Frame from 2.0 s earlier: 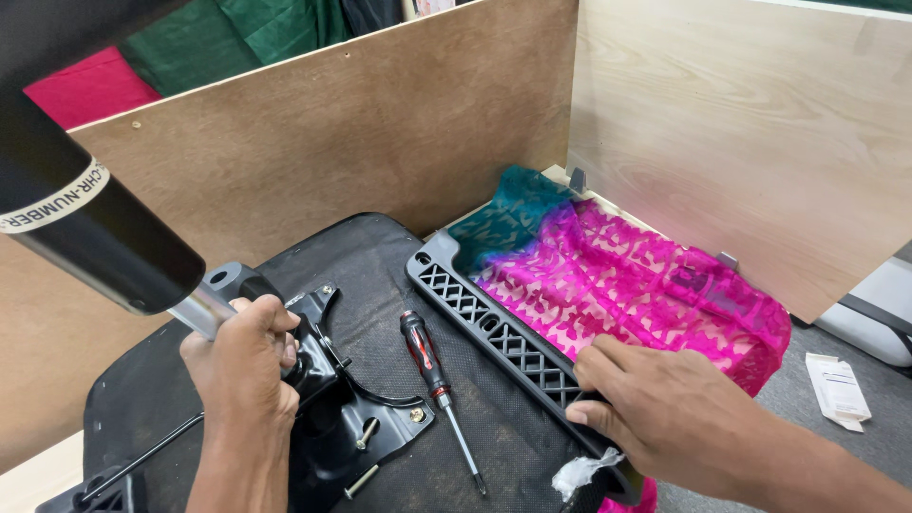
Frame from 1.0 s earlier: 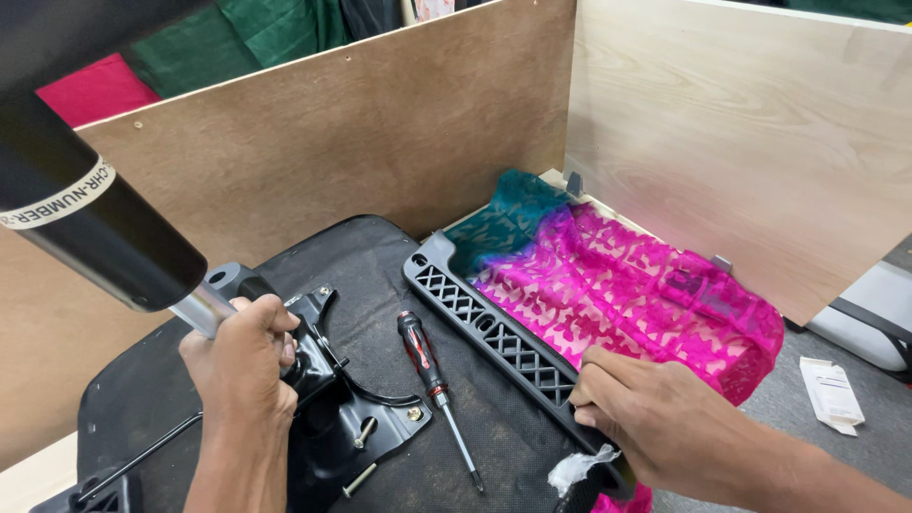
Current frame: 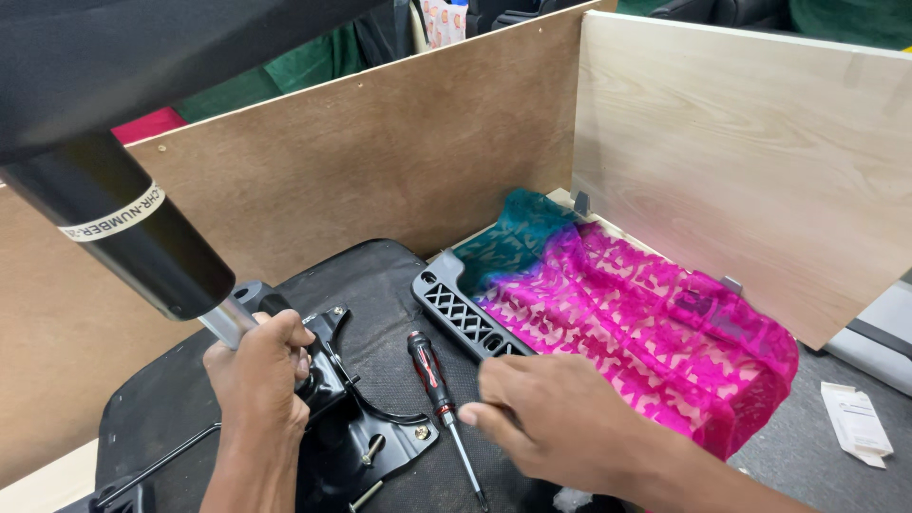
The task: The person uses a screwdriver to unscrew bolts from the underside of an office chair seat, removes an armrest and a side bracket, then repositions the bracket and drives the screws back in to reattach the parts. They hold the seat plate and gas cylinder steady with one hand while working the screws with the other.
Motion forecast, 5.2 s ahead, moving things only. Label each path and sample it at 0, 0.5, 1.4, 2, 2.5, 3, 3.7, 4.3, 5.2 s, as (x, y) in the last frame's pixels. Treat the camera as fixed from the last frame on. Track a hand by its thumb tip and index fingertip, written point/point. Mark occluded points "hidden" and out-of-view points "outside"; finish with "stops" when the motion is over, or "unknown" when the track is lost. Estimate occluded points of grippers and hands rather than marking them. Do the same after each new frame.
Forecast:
red and black screwdriver: (440, 402) (433, 404) (619, 330) (600, 331) (631, 352) (627, 342) (631, 334) (622, 333) (608, 351)
right hand: (469, 416)/(503, 410) (425, 407)/(445, 375) (620, 352)/(654, 222) (601, 349)/(629, 232) (627, 376)/(654, 266) (622, 369)/(631, 253) (628, 350)/(676, 224) (620, 349)/(656, 234) (616, 357)/(643, 258)

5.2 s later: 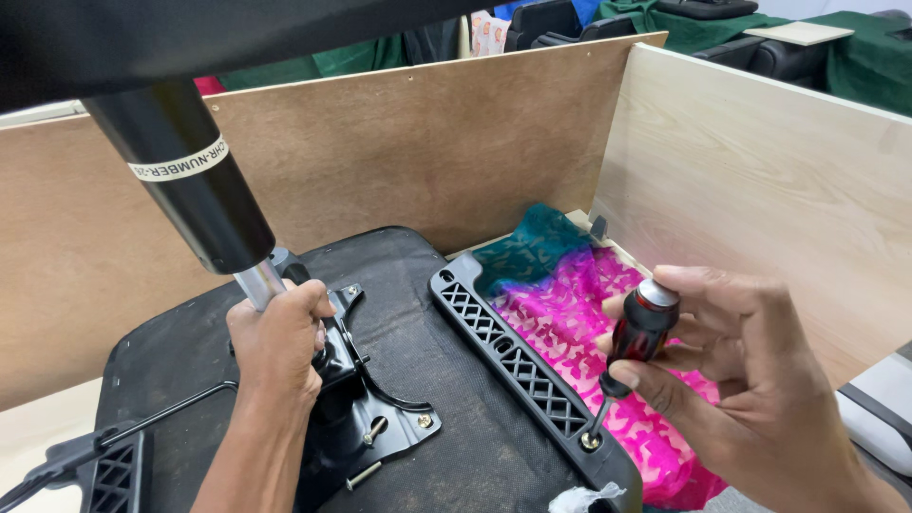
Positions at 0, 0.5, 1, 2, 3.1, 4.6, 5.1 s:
brass-colored screw: (590, 442) (588, 427) (598, 423) stops
left hand: (322, 300)/(310, 308) (319, 300)/(307, 306) (321, 305)/(304, 311) (320, 309)/(302, 314) (319, 300)/(300, 309) (308, 303)/(287, 314) (304, 300)/(286, 306)
right hand: (630, 372)/(671, 280) (617, 340)/(640, 268) (634, 354)/(608, 269) (595, 349)/(605, 287) (599, 340)/(619, 274) (633, 357)/(630, 281) (624, 367)/(613, 297)

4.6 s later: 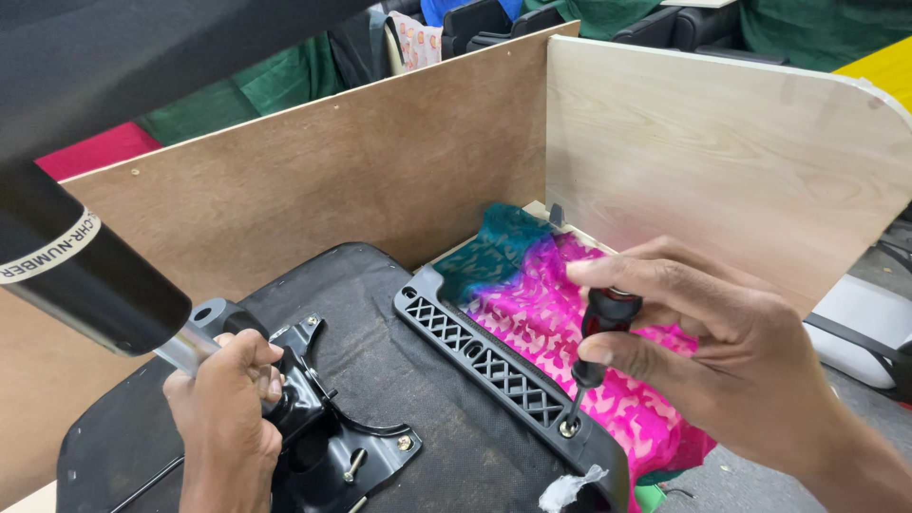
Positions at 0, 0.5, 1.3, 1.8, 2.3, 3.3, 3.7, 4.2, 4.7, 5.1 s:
red and black screwdriver: (594, 356) (583, 365) (581, 352) (574, 361) (579, 363) (589, 389) (589, 385) (589, 378) (585, 376) (582, 369)
brass-colored screw: (569, 427) (569, 427) (573, 430) (566, 428) (565, 428) (557, 449) (558, 441) (556, 440) (551, 454) (554, 453)
right hand: (596, 352)/(580, 275) (584, 368)/(563, 297) (584, 324)/(565, 259) (580, 351)/(553, 285) (592, 342)/(561, 290) (557, 375)/(555, 293) (584, 394)/(567, 306) (602, 389)/(581, 309) (594, 371)/(560, 292) (590, 349)/(546, 257)

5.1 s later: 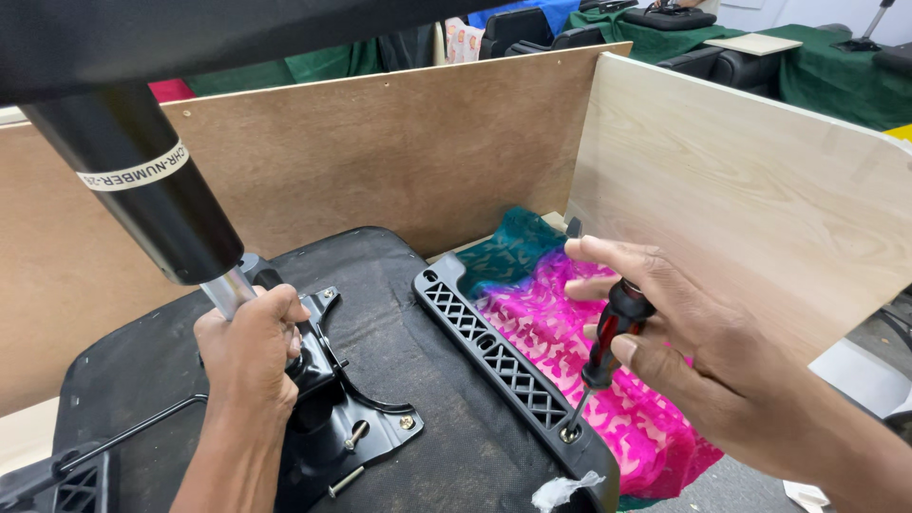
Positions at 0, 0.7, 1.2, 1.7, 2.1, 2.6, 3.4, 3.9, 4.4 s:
red and black screwdriver: (604, 359) (605, 360) (606, 363) (610, 358) (610, 362) (578, 362) (599, 359) stops
brass-colored screw: (569, 433) (568, 433) (567, 437) (568, 439) (579, 431) (580, 429) (592, 422) (590, 423) (578, 418)
right hand: (614, 343)/(585, 251) (613, 350)/(581, 277) (628, 351)/(595, 268) (619, 341)/(597, 261) (584, 323)/(590, 253) (534, 354)/(547, 276) (569, 338)/(572, 278) (570, 343)/(570, 283) (564, 348)/(596, 290)

